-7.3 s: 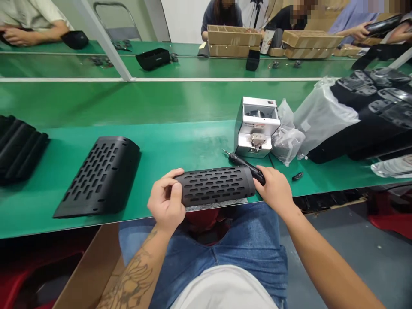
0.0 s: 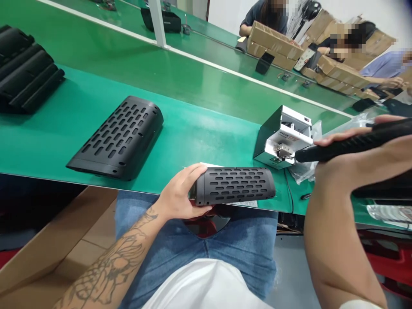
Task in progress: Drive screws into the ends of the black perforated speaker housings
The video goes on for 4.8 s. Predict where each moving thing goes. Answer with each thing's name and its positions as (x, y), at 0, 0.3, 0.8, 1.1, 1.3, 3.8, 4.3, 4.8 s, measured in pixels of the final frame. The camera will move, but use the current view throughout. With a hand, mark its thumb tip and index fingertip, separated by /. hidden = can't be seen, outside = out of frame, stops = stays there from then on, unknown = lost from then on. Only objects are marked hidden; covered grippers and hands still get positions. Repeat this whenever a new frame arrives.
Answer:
black perforated speaker housing: (233, 185) (236, 185) (230, 190) (217, 189) (211, 191) (239, 83) stops
black perforated speaker housing: (119, 137) (119, 137) (119, 137) (119, 137) (119, 137) (125, 140) (129, 140) (226, 180)
black electric screwdriver: (357, 142) (351, 136) (323, 154) (294, 173) (248, 203) (357, 130) (357, 141) outside
left hand: (208, 203)/(207, 168) (208, 203)/(207, 166) (210, 207)/(209, 168) (211, 208)/(207, 169) (211, 209)/(209, 170) (144, 125)/(134, 90) (146, 141)/(131, 113) (215, 201)/(242, 164)
right hand: outside/(382, 125) (377, 133)/(336, 129) unknown

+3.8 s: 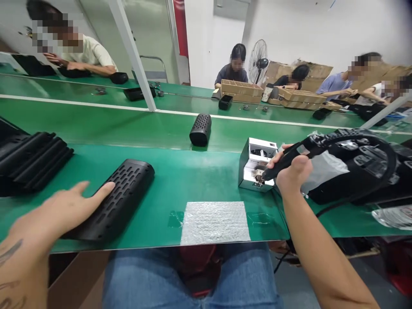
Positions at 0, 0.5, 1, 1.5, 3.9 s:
black perforated speaker housing: (116, 199) (121, 197) (213, 217) (220, 217) (227, 217)
black electric screwdriver: (293, 156) (294, 166) (328, 290) (297, 239) (244, 262)
left hand: (128, 188)/(123, 160) (132, 199)/(122, 176) (199, 244)/(220, 199) (206, 243)/(225, 200) (217, 244)/(230, 198)
right hand: (307, 157)/(284, 149) (312, 165)/(283, 157) outside/(377, 275) outside/(289, 217) (261, 253)/(239, 240)

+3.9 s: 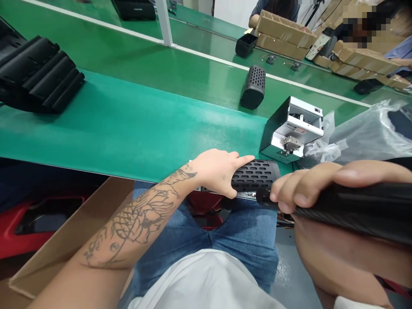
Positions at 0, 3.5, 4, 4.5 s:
black perforated speaker housing: (245, 176) hidden (239, 178) (238, 189)
black electric screwdriver: (341, 206) (217, 187) (323, 143) (363, 126)

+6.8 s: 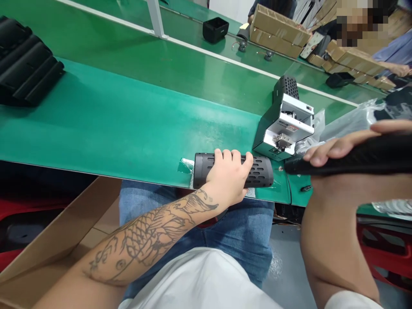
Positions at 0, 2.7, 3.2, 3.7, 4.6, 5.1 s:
black perforated speaker housing: (233, 171) (235, 171) (235, 173) (223, 172) (218, 175) (233, 177)
black electric screwdriver: (354, 157) hidden hidden (245, 204) (194, 181) (259, 157)
left hand: (245, 187)/(247, 154) (232, 188)/(242, 155) (235, 175)/(238, 147) (217, 156)/(217, 158) (216, 157)/(217, 161) (211, 180)/(214, 151)

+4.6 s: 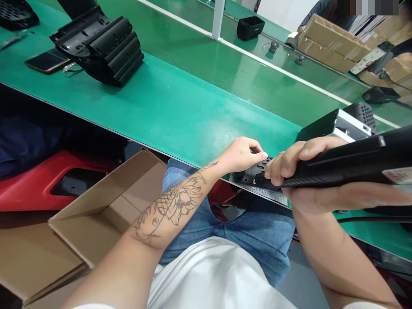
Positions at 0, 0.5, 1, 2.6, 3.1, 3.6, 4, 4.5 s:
black perforated speaker housing: (259, 173) (278, 178) (257, 120) (275, 77) stops
black electric screwdriver: (341, 165) (350, 162) (354, 161) hidden (245, 166) (272, 151) (276, 151) (276, 154)
left hand: (266, 156)/(263, 159) (261, 176)/(263, 150) (241, 137)/(233, 107) (333, 150)/(361, 129) (335, 152)/(360, 133) unknown

